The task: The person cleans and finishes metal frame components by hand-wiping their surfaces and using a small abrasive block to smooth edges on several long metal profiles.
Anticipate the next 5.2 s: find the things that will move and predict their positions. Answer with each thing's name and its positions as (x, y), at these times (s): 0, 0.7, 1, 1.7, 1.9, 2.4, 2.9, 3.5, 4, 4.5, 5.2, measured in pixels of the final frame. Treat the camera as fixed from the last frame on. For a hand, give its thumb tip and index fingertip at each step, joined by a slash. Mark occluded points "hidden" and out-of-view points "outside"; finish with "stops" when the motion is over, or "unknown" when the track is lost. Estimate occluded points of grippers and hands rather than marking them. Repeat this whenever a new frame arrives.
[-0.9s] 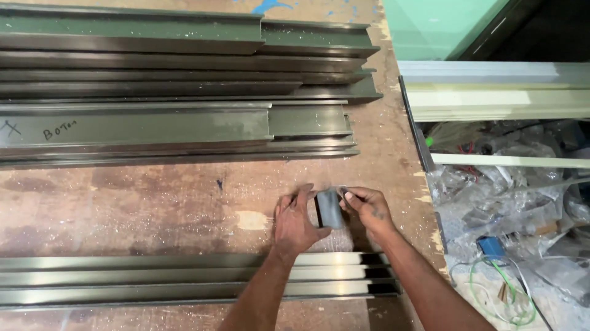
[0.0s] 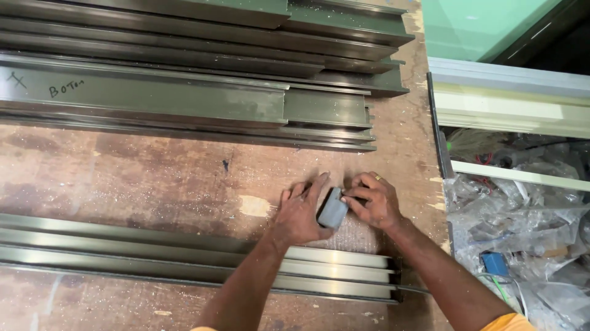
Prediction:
small dark metal blade: (353, 197) (354, 200) (354, 191) (356, 199) (375, 180) (391, 225) (444, 249) hidden hidden hidden (375, 306)
ribbed metal track profile: (189, 260) (189, 260) (189, 260) (189, 260) (189, 260) (189, 260) (173, 263) (161, 282) (170, 277) (197, 277) (221, 288)
thin gray flexible strip: (415, 290) (415, 290) (415, 290) (415, 290) (415, 290) (415, 290) (415, 290) hidden hidden hidden (447, 293)
left hand: (331, 235)/(325, 174) (330, 229)/(323, 174) (330, 228)/(323, 174) (327, 230)/(320, 174) (325, 229)/(320, 175) (320, 229)/(316, 196) (304, 301)/(313, 249) (305, 292)/(307, 277) (321, 299)/(323, 289) (325, 312)/(340, 292) (369, 286)/(372, 284)
right hand: (344, 201)/(346, 193) (349, 202)/(349, 198) (347, 201)/(347, 196) (347, 200)/(346, 199) (363, 186)/(367, 182) (402, 214)/(386, 200) (439, 249)/(427, 236) (365, 259)/(364, 250) unknown

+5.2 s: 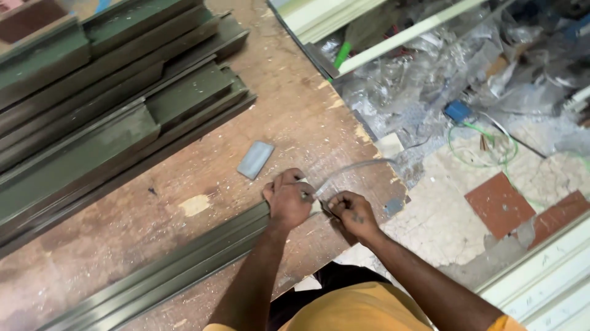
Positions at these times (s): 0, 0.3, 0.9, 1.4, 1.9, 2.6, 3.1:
small dark metal blade: (330, 210) (320, 207) (322, 203) (310, 180) (310, 189) (306, 199) hidden
ribbed metal track profile: (175, 280) (174, 268) (168, 270) (154, 281) (148, 277) (123, 294) (274, 217)
thin gray flexible strip: (352, 165) (359, 161) (346, 152) (348, 164) (348, 159) (343, 160) (58, 330)
left hand: (313, 199)/(314, 197) (308, 198)/(312, 194) (306, 192)/(305, 187) (285, 193)/(285, 186) (285, 200)/(293, 190) (257, 213)/(255, 208) outside/(54, 330)
right hand: (332, 206)/(330, 206) (322, 203)/(320, 204) (321, 203)/(321, 202) (306, 187)/(305, 179) (312, 191)/(307, 186) (311, 218)/(299, 183) (451, 137)/(432, 100)

